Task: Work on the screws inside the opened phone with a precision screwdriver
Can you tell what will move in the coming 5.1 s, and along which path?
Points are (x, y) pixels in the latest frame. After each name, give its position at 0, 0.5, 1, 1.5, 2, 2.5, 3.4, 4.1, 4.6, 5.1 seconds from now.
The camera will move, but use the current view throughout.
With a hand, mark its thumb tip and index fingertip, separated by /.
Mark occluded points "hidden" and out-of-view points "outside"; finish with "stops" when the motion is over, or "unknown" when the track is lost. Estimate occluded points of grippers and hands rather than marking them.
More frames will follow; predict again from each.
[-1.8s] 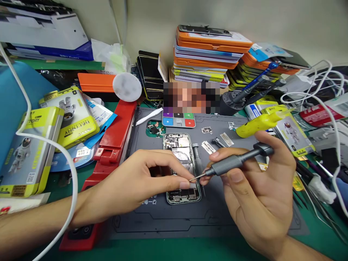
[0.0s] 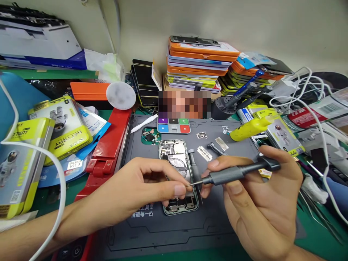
dark gray precision screwdriver: (233, 174) (233, 172) (232, 170) (227, 172) (220, 166) (219, 166) (220, 206) (220, 211) (215, 223) (199, 229)
left hand: (193, 189)/(189, 196) (193, 191)/(192, 194) (193, 194)/(193, 192) (194, 195)/(193, 195) (194, 196)/(192, 195) (192, 197)/(193, 197) (176, 159)/(175, 167) (174, 165)/(176, 174) (175, 166)/(177, 176) (178, 166)/(177, 180)
right hand: (230, 174)/(263, 149) (230, 175)/(263, 151) (231, 174)/(261, 149) (230, 175)/(258, 147) (228, 168)/(242, 138) (225, 167)/(235, 137) (204, 209)/(221, 198) (197, 212)/(193, 202) (184, 231)/(172, 211) (180, 257)/(173, 250)

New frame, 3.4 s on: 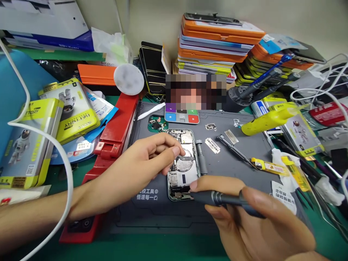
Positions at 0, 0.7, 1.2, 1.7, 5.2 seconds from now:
dark gray precision screwdriver: (224, 199) (211, 201) (201, 211) (194, 216) (222, 170)
left hand: (185, 147)/(182, 155) (182, 154)/(184, 163) (183, 155)/(185, 164) (186, 155)/(185, 168) unknown
right hand: (211, 199)/(239, 186) (203, 202)/(205, 189) (190, 217)/(179, 197) (187, 240)/(180, 232) unknown

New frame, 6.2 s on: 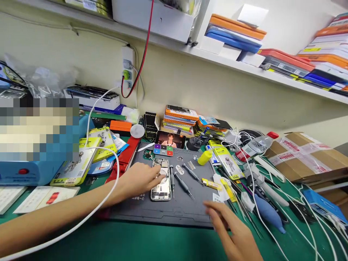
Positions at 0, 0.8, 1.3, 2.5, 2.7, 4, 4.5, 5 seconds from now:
dark gray precision screwdriver: (183, 186) (179, 173) (183, 163) (183, 169) (185, 169) (178, 177) stops
left hand: (161, 179)/(156, 175) (158, 178)/(152, 180) (160, 209)/(154, 187) (159, 203)/(152, 188) (160, 208)/(151, 189) (160, 204)/(151, 190) (161, 201)/(151, 189) (161, 199)/(152, 188)
right hand: (212, 214)/(203, 209) (176, 170)/(176, 171) (176, 162)/(177, 160) (178, 169)/(178, 158) (180, 170)/(184, 157) (173, 169)/(170, 164) (175, 169)/(172, 166) (171, 172)/(175, 174)

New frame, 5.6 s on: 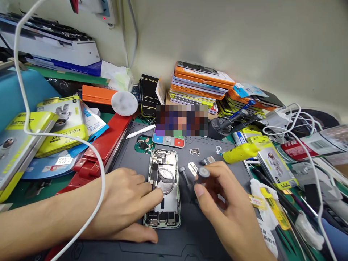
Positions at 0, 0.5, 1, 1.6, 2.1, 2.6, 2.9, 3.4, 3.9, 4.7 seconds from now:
dark gray precision screwdriver: (200, 178) (203, 192) (199, 193) (199, 193) (192, 195) (186, 208) (185, 202) (167, 205) (174, 208) (206, 198)
left hand: (159, 236)/(145, 209) (159, 234)/(145, 207) (163, 228)/(145, 207) (156, 229)/(151, 205) (159, 215)/(147, 204) (161, 220)/(154, 201) (161, 213)/(155, 199) (160, 205)/(148, 210) (158, 202)/(153, 208) (160, 193)/(161, 207)
right hand: (198, 180)/(198, 183) (200, 194)/(193, 189) (202, 198)/(204, 169) (198, 200)/(205, 166) (191, 200)/(193, 173) (180, 213)/(197, 186) (179, 207)/(191, 182) (158, 218)/(154, 195) (186, 222)/(165, 200) (196, 206)/(227, 179)

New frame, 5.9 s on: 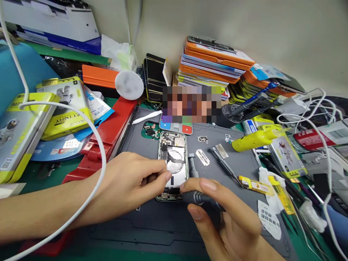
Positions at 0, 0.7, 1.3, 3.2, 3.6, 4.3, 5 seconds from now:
dark gray precision screwdriver: (199, 199) (204, 199) (209, 199) hidden (184, 190) hidden hidden
left hand: (167, 173)/(151, 187) (167, 175)/(154, 190) (169, 187)/(176, 194) (167, 162)/(147, 183) (164, 168)/(148, 188) (162, 170)/(144, 190) (172, 170)/(163, 185)

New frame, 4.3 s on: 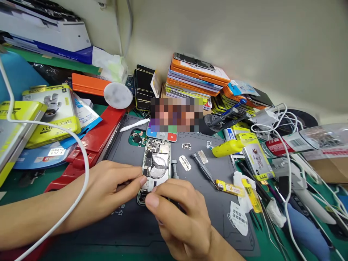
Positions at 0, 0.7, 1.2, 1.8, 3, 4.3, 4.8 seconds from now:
dark gray precision screwdriver: hidden hidden (192, 188) (187, 181) (177, 196) (162, 201) (163, 206)
left hand: (144, 175)/(126, 194) (151, 175)/(144, 189) (151, 186)/(157, 189) (152, 189)/(156, 191) (147, 180)/(152, 190) (148, 185)/(150, 196) (146, 186)/(150, 197)

